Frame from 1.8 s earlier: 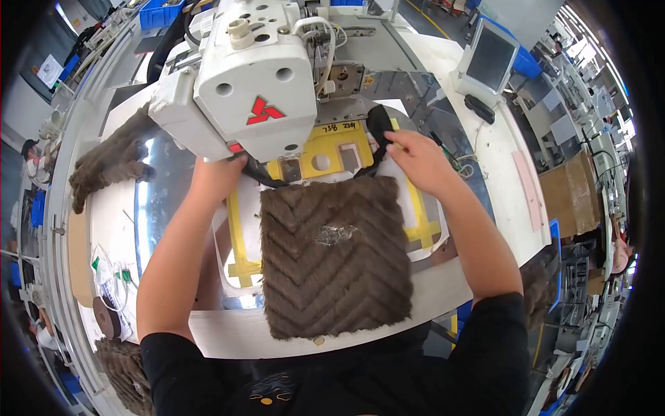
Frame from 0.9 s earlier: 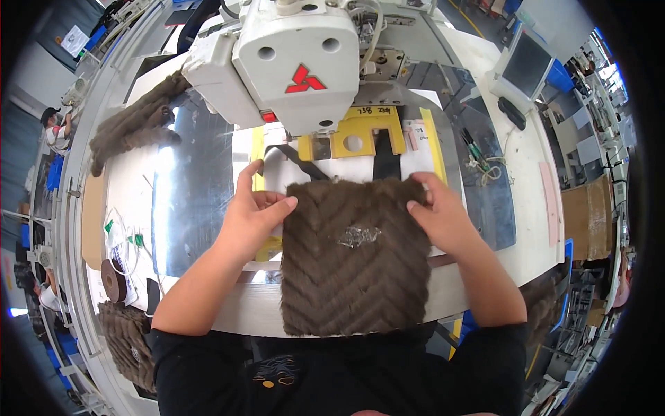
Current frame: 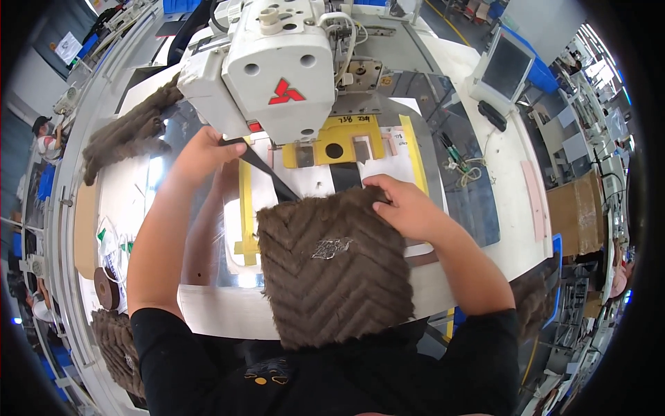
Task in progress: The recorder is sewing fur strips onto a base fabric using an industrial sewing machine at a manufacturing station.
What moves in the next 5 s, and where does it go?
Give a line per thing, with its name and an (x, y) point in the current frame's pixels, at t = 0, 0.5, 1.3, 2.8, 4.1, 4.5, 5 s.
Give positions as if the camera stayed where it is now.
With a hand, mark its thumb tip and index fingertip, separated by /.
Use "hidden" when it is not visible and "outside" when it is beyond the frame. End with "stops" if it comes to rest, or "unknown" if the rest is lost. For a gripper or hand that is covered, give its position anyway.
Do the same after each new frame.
brown chevron fur panel with black straps: (335, 266) (340, 257) (346, 250) (341, 203) (346, 201) (345, 204) (331, 204)
left hand: (242, 149)/(245, 137) (260, 128)/(252, 123) (286, 229)/(276, 203) (280, 182)/(276, 162) (269, 179)/(269, 162) (268, 181)/(269, 177) (280, 180)/(274, 175)
right hand: (376, 206)/(368, 184) (386, 197)/(384, 177) (396, 212)/(401, 192) (398, 174)/(395, 159) (392, 169)/(391, 141) (391, 175)/(389, 156) (397, 170)/(391, 150)

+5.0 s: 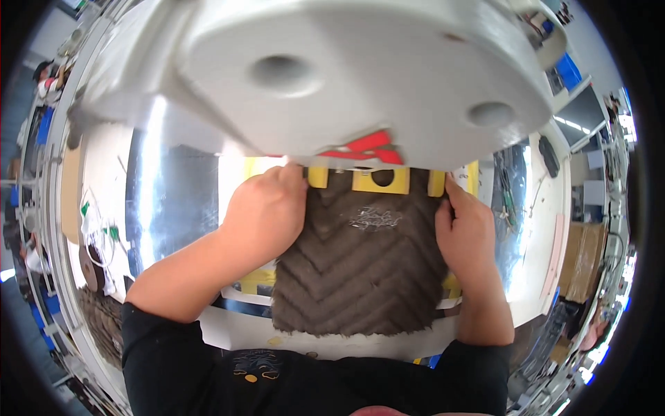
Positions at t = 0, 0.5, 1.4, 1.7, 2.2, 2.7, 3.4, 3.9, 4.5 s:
brown chevron fur panel with black straps: (364, 253) (351, 259) (362, 258) stops
twisted brown fur strip: hidden hidden hidden hidden (99, 114) (81, 140) (199, 356) (284, 324) (364, 358)
left hand: (298, 185)/(290, 174) (303, 190)/(304, 163) (292, 172)/(295, 151) (299, 173)/(301, 157) (147, 107)/(147, 93) (104, 126)/(93, 109) unknown
right hand: (445, 203)/(444, 174) (455, 200)/(454, 174) (448, 194)/(447, 169) (452, 193)/(449, 168) (447, 188)/(445, 163) (441, 187)/(440, 159) (329, 383)/(351, 323) (343, 352)/(361, 321) (356, 319)/(350, 298)

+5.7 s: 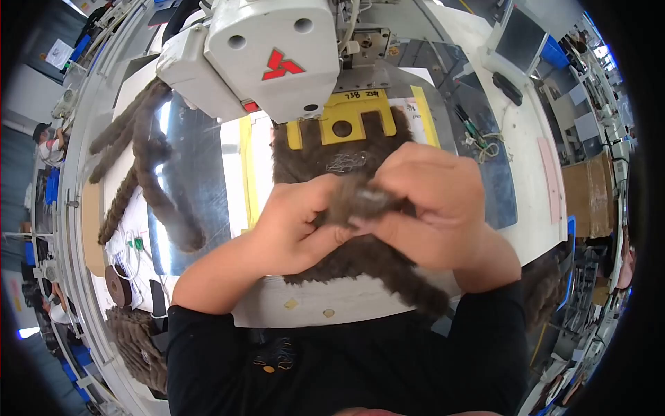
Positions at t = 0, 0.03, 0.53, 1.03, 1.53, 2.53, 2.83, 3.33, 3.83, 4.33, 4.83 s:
twisted brown fur strip: (371, 255) (373, 255) (365, 216) (348, 211) (341, 209) (340, 217) (338, 214) (337, 211) (339, 212) (339, 209) (342, 206)
left hand: (349, 224)/(359, 199) (352, 225)/(359, 198) (346, 182)/(369, 155) (312, 181)/(327, 158) (307, 167)/(315, 138) (305, 156)/(312, 135) (304, 157)/(310, 140) (306, 165)/(309, 148) (301, 159)/(307, 140) (302, 164)/(309, 146) (308, 160)/(313, 147)
right hand: (361, 217)/(370, 198) (363, 210)/(374, 193) (356, 122)/(371, 135) (327, 139)/(333, 125) (321, 124)/(319, 105) (329, 124)/(332, 118) (339, 156)/(322, 134) (341, 160)/(333, 151) (338, 150)/(328, 141) (341, 155)/(332, 145) (347, 152)/(340, 144)

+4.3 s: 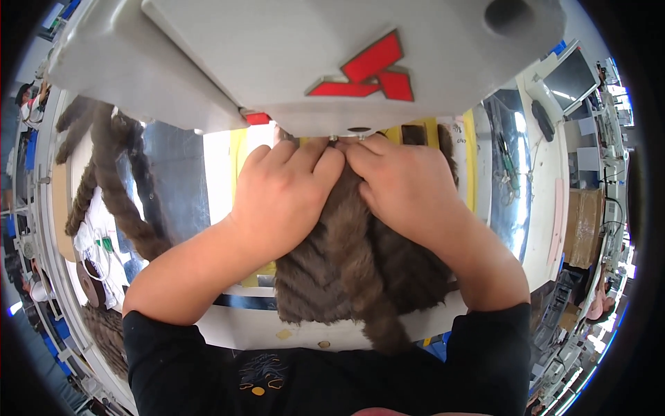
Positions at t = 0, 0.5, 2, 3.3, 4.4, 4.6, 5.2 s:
twisted brown fur strip: (354, 244) (359, 242) (373, 243) (337, 244) (310, 252) (308, 252) (311, 266)
left hand: (313, 178)/(325, 155) (322, 174)/(332, 159) (341, 205)/(357, 176) (303, 182)/(325, 154) (240, 163)/(274, 117) (245, 170)/(282, 123) (248, 197)/(289, 144)
right hand: (365, 175)/(356, 159) (374, 173)/(367, 161) (392, 148)/(368, 136) (375, 121)/(356, 114) (344, 165)/(331, 161) (340, 171)/(329, 166) (339, 207)/(333, 199)

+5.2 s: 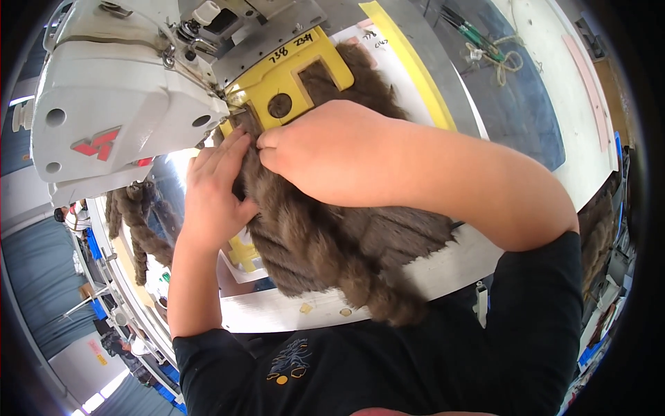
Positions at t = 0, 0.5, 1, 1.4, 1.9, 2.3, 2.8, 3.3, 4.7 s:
twisted brown fur strip: (309, 233) (312, 231) (315, 240) (229, 265) (178, 290) (230, 306) (276, 280) (283, 278) (258, 282)
left hand: (239, 193)/(244, 136) (242, 190)/(248, 131) (286, 230)/(294, 187) (251, 247)/(232, 230) (181, 340)/(159, 316) (285, 364)/(239, 359) (246, 252)/(232, 221) (282, 259)/(280, 236) (306, 259)/(285, 256)
right hand: (303, 168)/(301, 163) (310, 161)/(309, 157) (311, 148)/(278, 145) (307, 145)/(285, 138) (331, 163)/(305, 155) (252, 263)/(282, 274) (271, 293)/(282, 303) (305, 338)/(337, 338) (341, 305)/(308, 238)

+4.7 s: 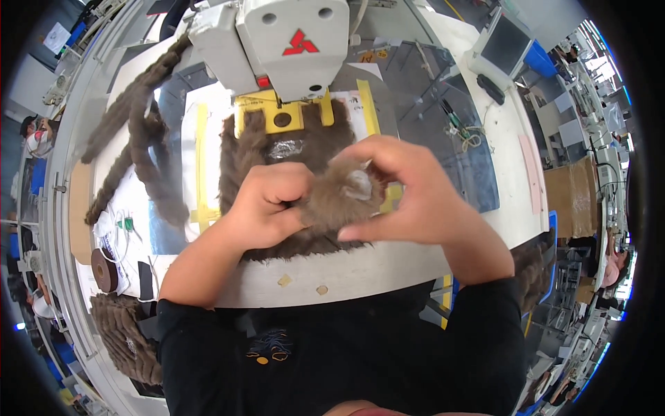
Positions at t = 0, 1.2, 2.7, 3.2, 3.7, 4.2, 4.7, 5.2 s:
twisted brown fur strip: (275, 213) (282, 204) (298, 197) (301, 194) (301, 196) (305, 193) (300, 194) (299, 195)
left hand: (313, 212)/(299, 204) (335, 214)/(339, 180) (301, 146)/(310, 126) (299, 141)/(310, 119) (299, 141)/(312, 118) (305, 140)/(310, 125) (303, 144)/(307, 129) (301, 143)/(304, 131)
right hand: (350, 229)/(345, 174) (335, 183)/(346, 163) (318, 113)/(319, 97) (322, 104)/(326, 95) (323, 104)/(323, 89) (344, 126)/(329, 119) (340, 131)/(328, 123) (336, 130)/(330, 127)

